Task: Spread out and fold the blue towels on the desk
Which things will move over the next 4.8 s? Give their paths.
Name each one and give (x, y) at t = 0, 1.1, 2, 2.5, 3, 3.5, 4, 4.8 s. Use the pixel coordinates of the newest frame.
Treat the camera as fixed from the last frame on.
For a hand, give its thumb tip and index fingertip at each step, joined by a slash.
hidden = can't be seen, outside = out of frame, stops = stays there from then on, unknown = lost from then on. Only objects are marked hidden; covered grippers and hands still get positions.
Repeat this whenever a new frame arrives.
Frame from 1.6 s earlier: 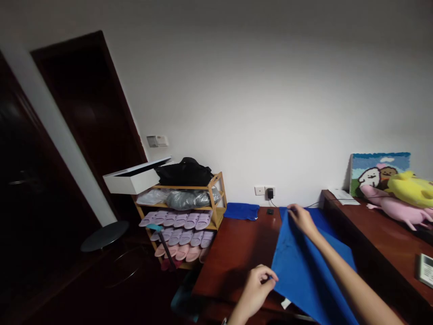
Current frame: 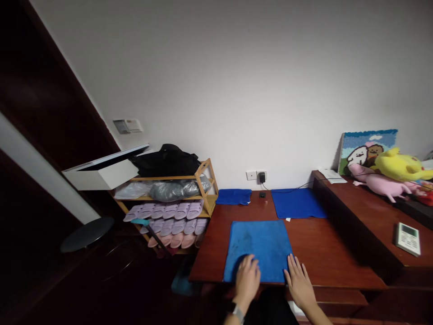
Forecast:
left hand: (254, 267)/(260, 262) (252, 262)/(248, 248) (238, 255)/(233, 242) (282, 249)/(278, 235) (241, 241)/(235, 231) (241, 241)/(235, 231) (275, 232)/(274, 223) (248, 223)/(246, 215)
right hand: (284, 272)/(286, 256) (285, 266)/(287, 252) (282, 249)/(284, 238) (282, 248)/(283, 238) (281, 246)/(283, 236) (277, 230)/(280, 222) (279, 232)/(280, 223) (277, 229)/(279, 221)

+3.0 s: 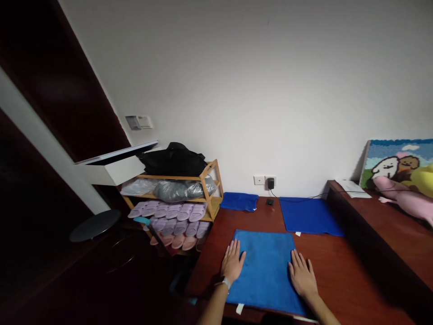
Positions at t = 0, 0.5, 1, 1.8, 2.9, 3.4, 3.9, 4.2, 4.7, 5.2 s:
left hand: (244, 251)/(239, 239) (245, 252)/(239, 239) (283, 246)/(282, 236) (253, 233)/(251, 222) (247, 238)/(243, 228) (285, 246)/(282, 233) (248, 240)/(243, 230) (246, 240)/(243, 230) (276, 248)/(273, 234) (247, 252)/(240, 240)
right hand: (289, 263)/(292, 251) (286, 243)/(288, 234) (288, 246)/(289, 236) (285, 243)/(288, 233) (286, 244)/(289, 234) (287, 247)/(288, 236) (287, 244)/(289, 234) (288, 246)/(291, 237) (288, 253)/(290, 242) (287, 251)/(290, 240)

